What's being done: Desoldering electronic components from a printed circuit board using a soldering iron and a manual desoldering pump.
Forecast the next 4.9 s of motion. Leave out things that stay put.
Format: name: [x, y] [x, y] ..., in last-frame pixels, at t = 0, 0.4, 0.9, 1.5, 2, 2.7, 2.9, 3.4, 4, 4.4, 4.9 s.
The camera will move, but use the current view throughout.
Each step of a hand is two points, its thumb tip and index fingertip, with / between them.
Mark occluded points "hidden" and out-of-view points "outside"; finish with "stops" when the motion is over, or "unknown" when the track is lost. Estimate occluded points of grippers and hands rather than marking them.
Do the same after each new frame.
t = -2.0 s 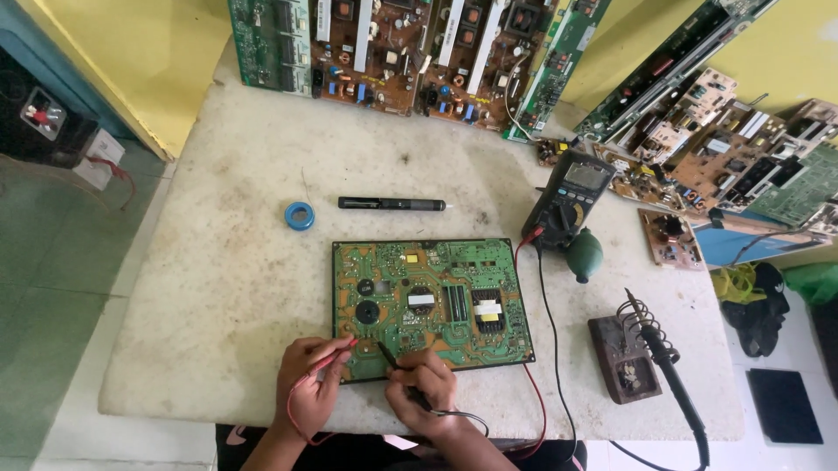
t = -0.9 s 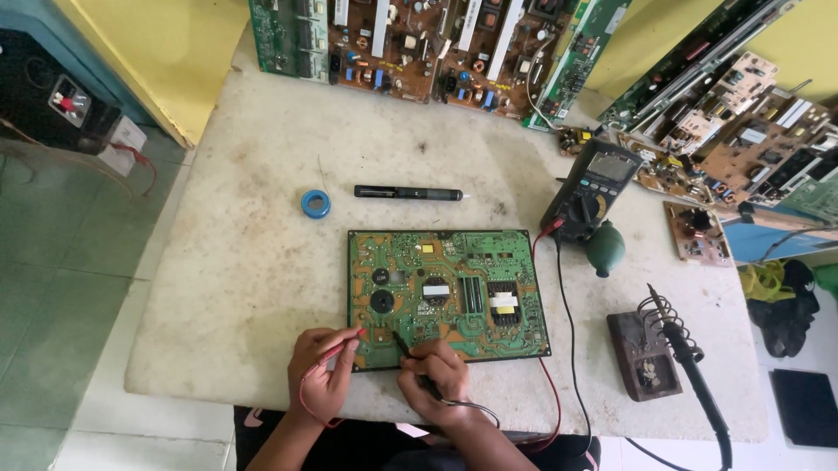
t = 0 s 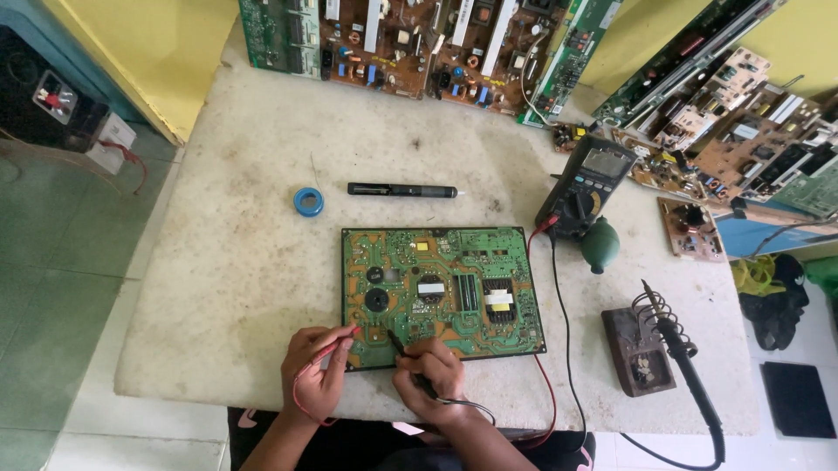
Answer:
black multimeter probe: [410, 362] [410, 362] [410, 363] [410, 362] [409, 363] [409, 363] [409, 363] [409, 363] [429, 369] [427, 363] [425, 361]
right hand: [399, 362]/[406, 371] [399, 362]/[406, 371] [400, 362]/[408, 372] [400, 361]/[411, 374] [401, 364]/[408, 372] [401, 362]/[411, 375] [400, 363]/[411, 375] [400, 362]/[408, 372] [419, 365]/[428, 376] [413, 360]/[421, 368] [413, 361]/[420, 367]

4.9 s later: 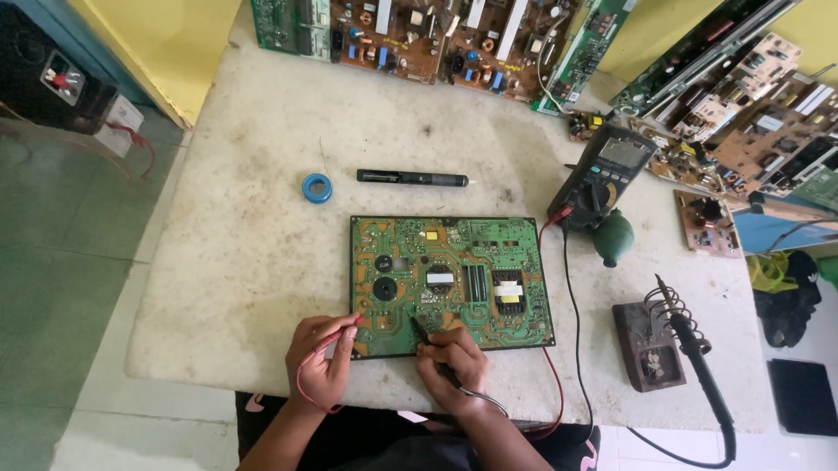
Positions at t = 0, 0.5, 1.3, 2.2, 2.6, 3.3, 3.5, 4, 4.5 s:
red multimeter probe: [335, 335] [335, 334] [337, 333] [364, 331] [375, 328] stops
left hand: [350, 330]/[351, 315] [349, 328]/[350, 314] [350, 329]/[351, 315] [379, 326]/[382, 309] [395, 322]/[397, 312] stops

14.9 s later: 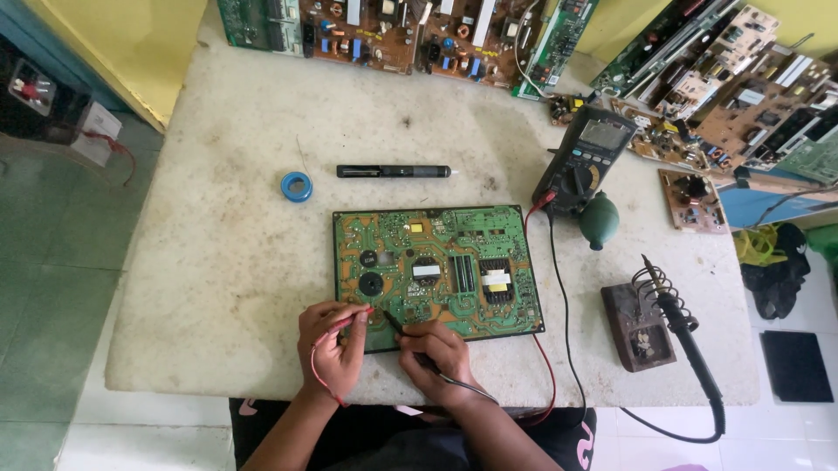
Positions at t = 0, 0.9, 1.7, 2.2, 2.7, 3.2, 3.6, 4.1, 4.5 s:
black multimeter probe: [410, 343] [425, 317] [421, 321] stops
right hand: [399, 348]/[402, 348] [408, 313]/[420, 319] [405, 317]/[417, 325] stops

